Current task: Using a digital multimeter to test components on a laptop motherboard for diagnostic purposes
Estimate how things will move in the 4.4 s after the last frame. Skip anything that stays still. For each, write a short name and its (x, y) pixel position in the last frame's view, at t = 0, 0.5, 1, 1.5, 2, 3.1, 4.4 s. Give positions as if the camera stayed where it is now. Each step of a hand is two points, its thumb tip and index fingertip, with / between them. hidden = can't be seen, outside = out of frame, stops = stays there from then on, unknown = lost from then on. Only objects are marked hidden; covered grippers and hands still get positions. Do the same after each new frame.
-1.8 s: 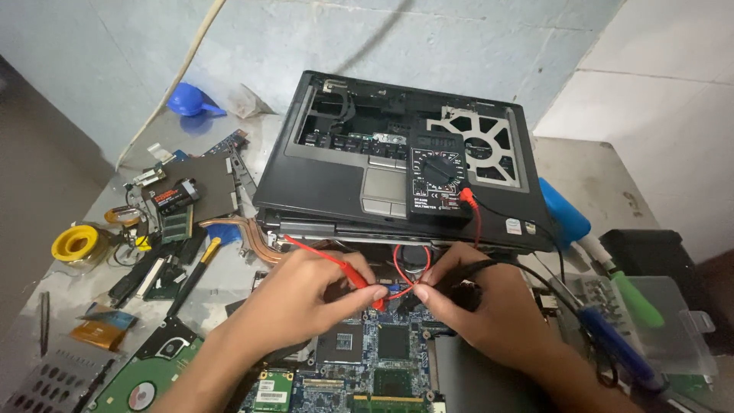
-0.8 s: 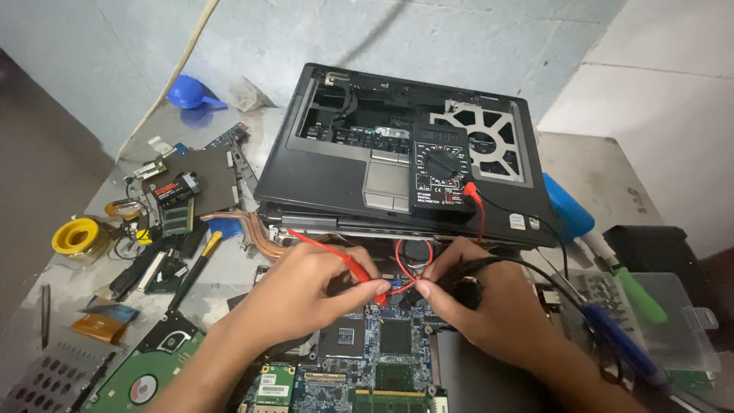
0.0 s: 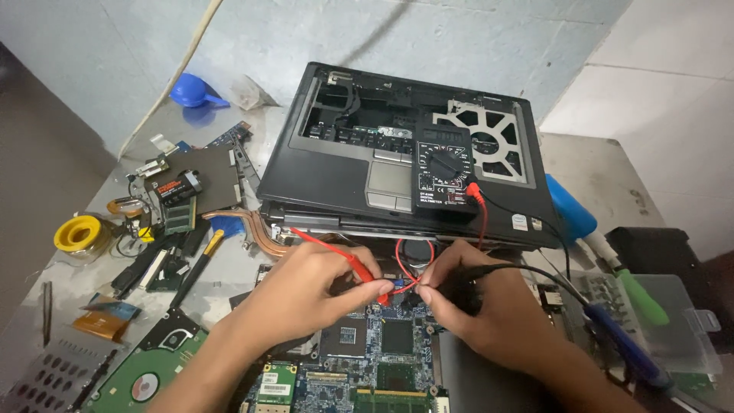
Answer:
black multimeter probe: (444, 285) (444, 286) (446, 285) (464, 273) (468, 271) stops
right hand: (425, 292)/(430, 288) (424, 296)/(431, 290) (424, 296)/(431, 290) (439, 277)/(451, 278) (451, 290)/(454, 284) (448, 286)/(456, 282) (451, 283)/(458, 280)

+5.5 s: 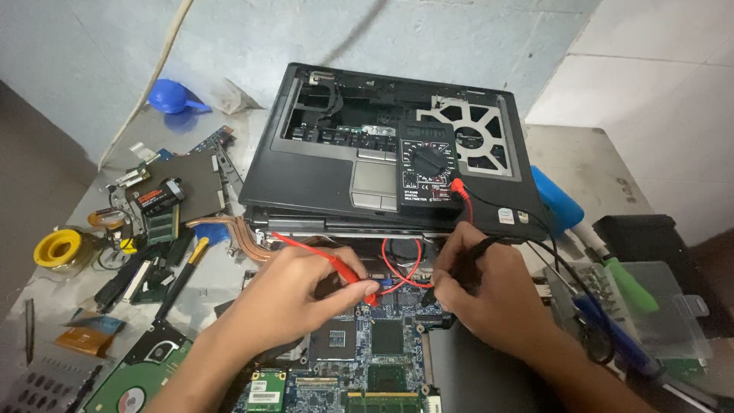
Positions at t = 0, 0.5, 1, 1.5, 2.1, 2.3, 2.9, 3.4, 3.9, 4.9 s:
right hand: (440, 281)/(445, 277) (437, 275)/(443, 284) (433, 275)/(445, 288) (432, 275)/(446, 288) (432, 276)/(446, 290) (434, 275)/(446, 292) (432, 275)/(444, 289) (432, 276)/(442, 287) (436, 272)/(446, 284) (439, 273)/(449, 288)

